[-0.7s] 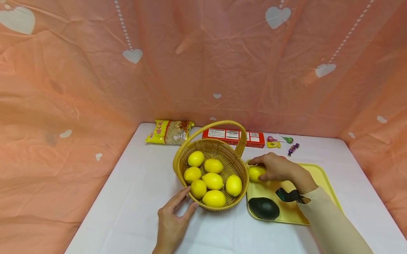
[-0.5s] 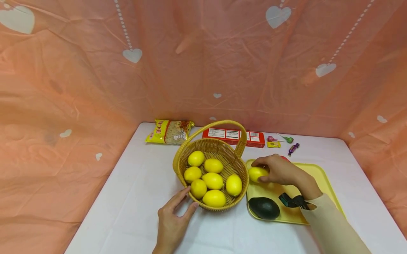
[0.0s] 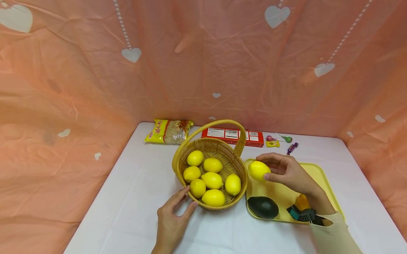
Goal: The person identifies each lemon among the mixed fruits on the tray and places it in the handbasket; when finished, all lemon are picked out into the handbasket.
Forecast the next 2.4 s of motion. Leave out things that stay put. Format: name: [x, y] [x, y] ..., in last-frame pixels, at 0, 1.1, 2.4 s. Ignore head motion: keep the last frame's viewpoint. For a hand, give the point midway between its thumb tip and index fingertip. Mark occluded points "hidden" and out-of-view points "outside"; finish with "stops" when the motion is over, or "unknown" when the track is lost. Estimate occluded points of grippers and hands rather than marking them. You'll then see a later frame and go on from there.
yellow lemon: [259, 171] [231, 186] [231, 185]
right hand: [257, 168] [224, 186] [249, 169]

